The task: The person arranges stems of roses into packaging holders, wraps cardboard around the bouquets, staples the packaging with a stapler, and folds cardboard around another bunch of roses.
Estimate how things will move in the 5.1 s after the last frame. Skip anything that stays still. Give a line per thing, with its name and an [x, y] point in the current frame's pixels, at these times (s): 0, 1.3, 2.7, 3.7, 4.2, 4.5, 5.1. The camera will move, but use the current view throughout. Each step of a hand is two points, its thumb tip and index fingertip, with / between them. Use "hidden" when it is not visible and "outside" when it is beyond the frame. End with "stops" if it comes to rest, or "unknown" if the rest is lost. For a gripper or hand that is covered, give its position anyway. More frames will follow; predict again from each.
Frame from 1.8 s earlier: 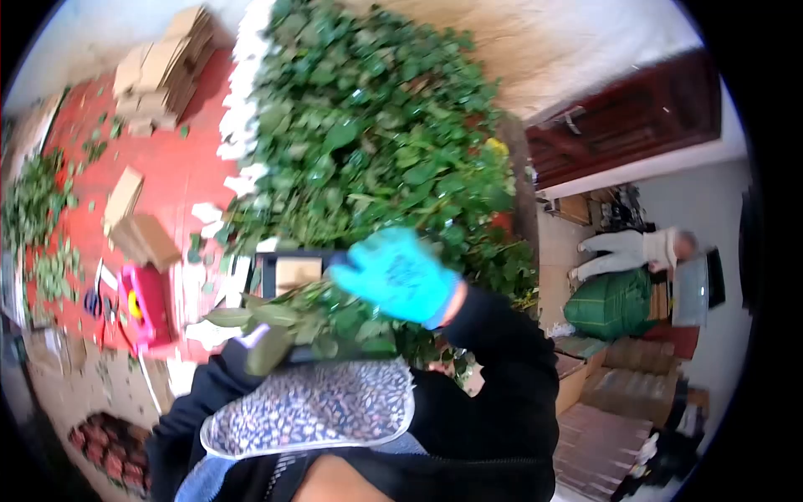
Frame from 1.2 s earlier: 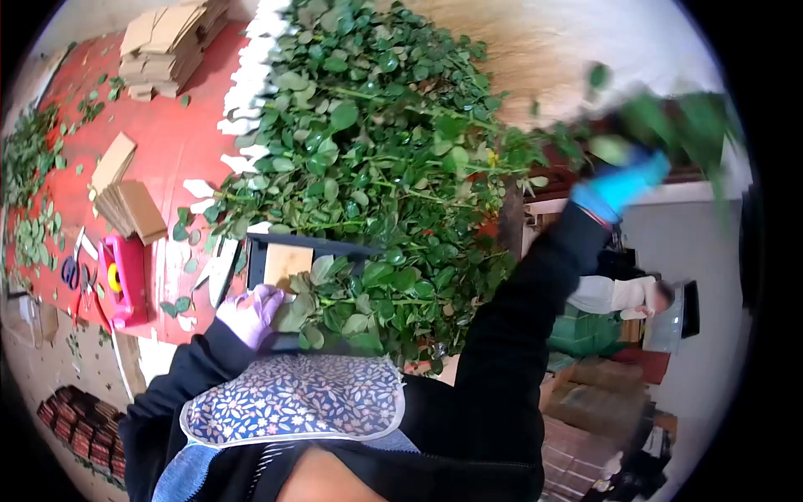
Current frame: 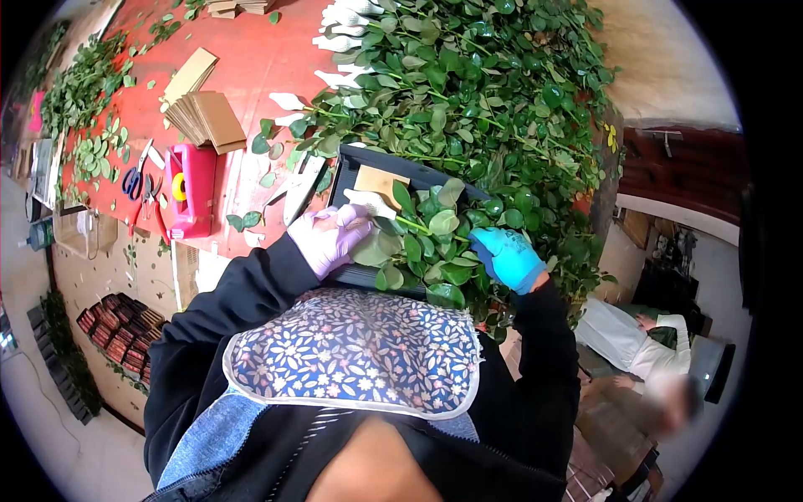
leafy rose stem: hidden hidden [490, 3] [448, 221] [449, 223] [437, 220] [450, 219]
leafy rose stem: hidden hidden hidden hidden hidden outside [715, 126]
left hand: [345, 255]/[369, 224] [350, 249]/[368, 227] [351, 251]/[367, 229] [353, 260]/[373, 221] [371, 231]/[386, 197] [373, 224]/[384, 199] [366, 234]/[388, 192]
right hand: [480, 249]/[474, 243] [483, 126]/[480, 113] [479, 5]/outside [487, 239]/[485, 231] [513, 134]/[515, 125] outside unknown

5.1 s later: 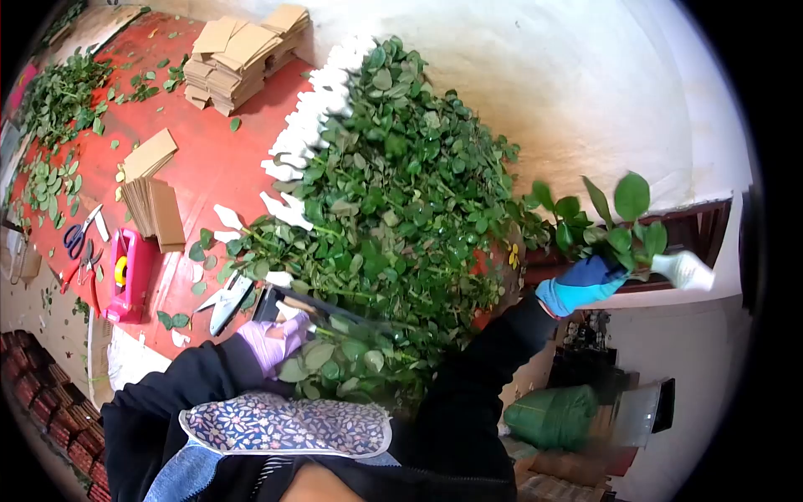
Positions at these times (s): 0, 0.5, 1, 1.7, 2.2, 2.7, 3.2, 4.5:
leafy rose stem: [358, 345] [354, 345] hidden hidden hidden hidden hidden [328, 346]
leafy rose stem: [596, 245] [500, 240] [352, 329] [339, 335] [345, 334] [332, 329] [331, 327] [341, 322]
white mesh bud sleeves: hidden hidden [304, 303] [306, 307] [323, 319] [272, 324] [274, 317] [280, 341]
left hand: [288, 353]/[309, 321] [268, 375]/[303, 330] [283, 358]/[308, 327] [272, 371]/[302, 332] [323, 337]/[330, 333] [262, 324]/[267, 325] [266, 321]/[266, 299] [274, 341]/[282, 333]
right hand: [620, 261]/[620, 232] [497, 239]/[498, 228] [359, 341]/[362, 330] [330, 334]/[333, 321] [337, 336]/[336, 324] [333, 334]/[331, 323] [333, 335]/[333, 321] [327, 364]/[331, 351]

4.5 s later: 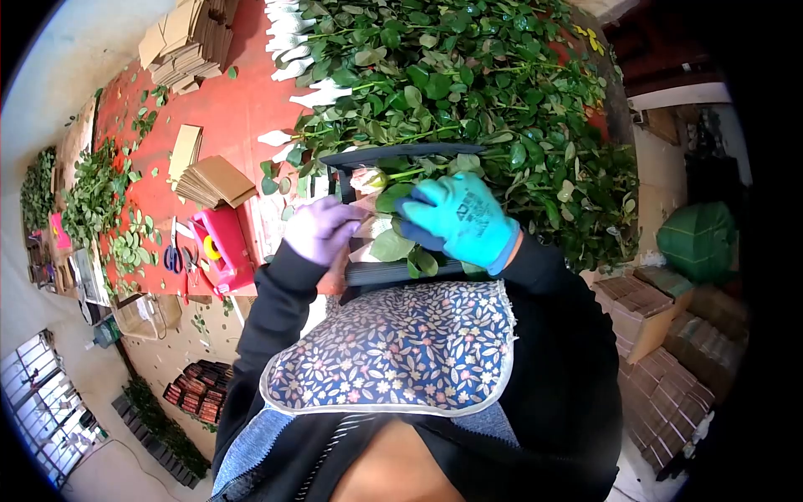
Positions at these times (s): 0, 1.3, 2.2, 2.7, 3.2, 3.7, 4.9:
white mesh bud sleeves: [358, 221] [314, 229] [351, 234] [362, 252] [303, 232] hidden hidden
left hand: [351, 223]/[356, 211] [314, 232]/[309, 224] [332, 241]/[326, 234] [356, 250]/[344, 247] [297, 253]/[291, 252] [278, 333]/[270, 332] [366, 234]/[359, 234]
right hand: [416, 223]/[415, 205] [428, 216]/[413, 195] [430, 231]/[433, 220] [422, 251]/[407, 233] [414, 246]/[423, 241] stops

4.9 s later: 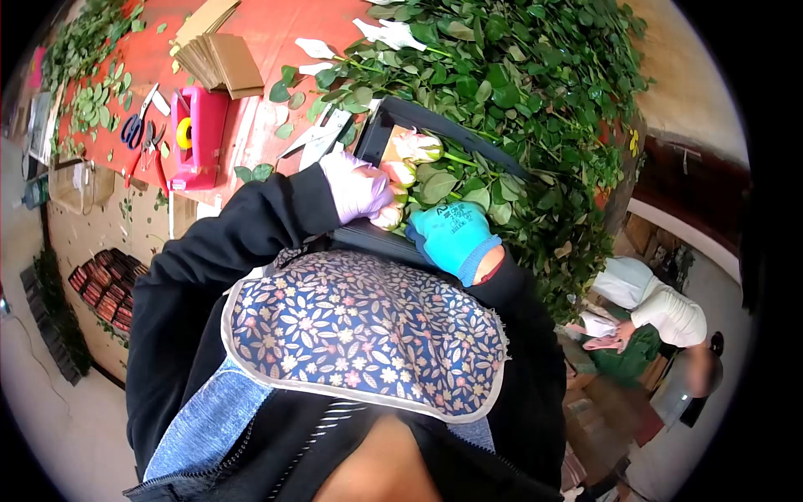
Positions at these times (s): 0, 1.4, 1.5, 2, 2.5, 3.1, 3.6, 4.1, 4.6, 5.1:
leafy rose stem: [467, 161] [467, 161] [467, 161] [467, 161] [460, 167] [464, 157] [453, 157] [449, 165] [446, 166] [463, 158]
left hand: [379, 197]/[372, 195] [402, 215]/[414, 197] [402, 214]/[417, 191] [393, 210]/[399, 204] [397, 198]/[412, 167] [404, 200]/[410, 188] [399, 199]/[412, 176] [385, 221]/[414, 181] [404, 195]/[434, 154] [290, 88]/[265, 79]
right hand: [413, 229]/[426, 231] [427, 208]/[430, 192] [426, 209]/[429, 190] [426, 187]/[437, 185] [445, 205]/[437, 172] [443, 162]/[446, 145] [440, 157]/[448, 160] [447, 166]/[447, 150] [444, 164]/[445, 148] [486, 199]/[496, 168]

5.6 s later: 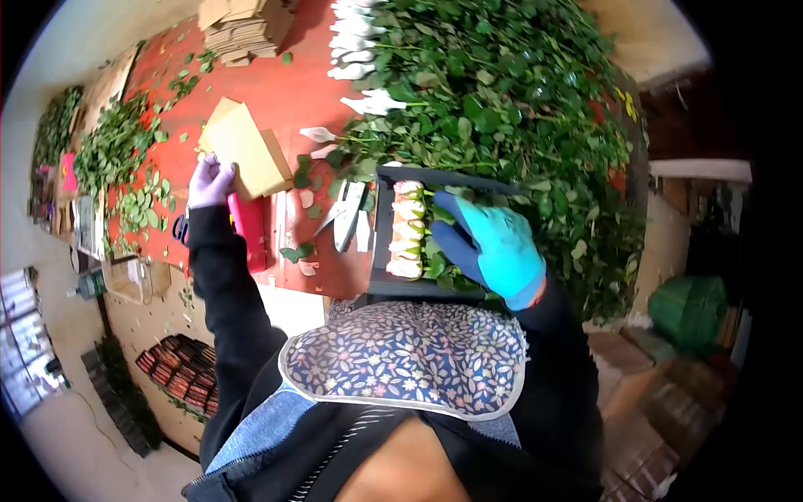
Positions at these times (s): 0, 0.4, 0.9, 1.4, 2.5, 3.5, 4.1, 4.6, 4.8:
black wrapper with clear film: [439, 233] [439, 233] [439, 233] [439, 233] [412, 231] [445, 225] [432, 203] [441, 211] [456, 220]
brown cardboard piece: [243, 151] [272, 227] [427, 234] [434, 230] [418, 200] [423, 192] [408, 170] [409, 179] [423, 189]
left hand: [236, 166]/[223, 156] [260, 221]/[269, 197] [409, 235]/[398, 236] [419, 247]/[423, 211] [402, 216]/[406, 197] [404, 254]/[416, 222] [389, 237]/[397, 200] [399, 242]/[409, 208] [413, 252]/[423, 216]
right hand: [443, 233]/[444, 201] [439, 244]/[435, 227] [442, 232]/[445, 248] [441, 231]/[446, 248] [447, 236]/[447, 231] [488, 285]/[478, 275] [587, 249]/[588, 227] [492, 195]/[483, 183] [544, 200]/[530, 179]

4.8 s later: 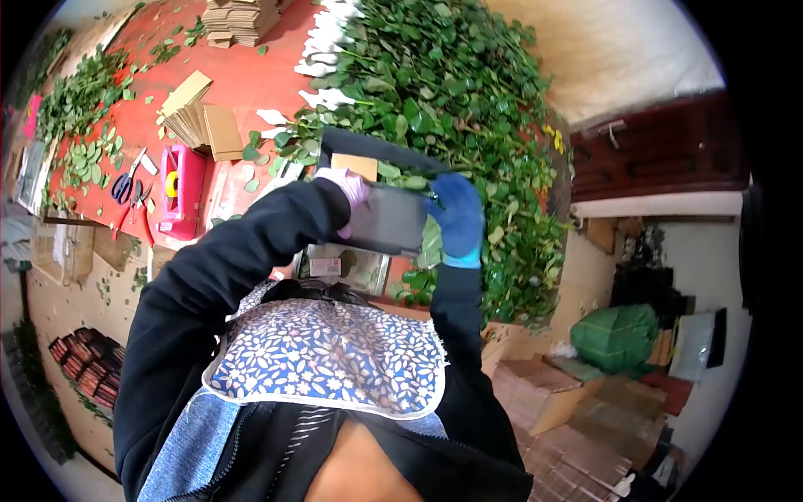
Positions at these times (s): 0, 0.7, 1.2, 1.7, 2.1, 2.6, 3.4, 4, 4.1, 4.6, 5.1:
black wrapper with clear film: [383, 203] [369, 212] [366, 218] [342, 219] [344, 211] [348, 204] [346, 195] [363, 191] [364, 191] [359, 187] [372, 193]
silver plier stapler: [289, 173] [289, 173] [289, 173] [289, 173] [289, 173] [289, 173] [261, 204] [294, 188] [303, 195] [315, 198] [267, 265]
left hand: [337, 231]/[351, 199] [367, 188]/[363, 169] [355, 206]/[353, 194] [320, 202]/[314, 201] [324, 191]/[312, 204] [330, 191]/[307, 198] [249, 228]/[271, 204] [272, 216]/[289, 200] [276, 217]/[295, 201] [283, 210]/[285, 201] [252, 287]/[277, 269]
right hand: [469, 192]/[458, 173] [375, 164]/[386, 141] [379, 185]/[378, 180] [376, 204]/[371, 192] [377, 204]/[367, 184] [339, 246]/[341, 190] [353, 236]/[346, 190] [364, 234]/[356, 186] [368, 228]/[355, 186] [364, 228]/[355, 186] [382, 236]/[376, 194]

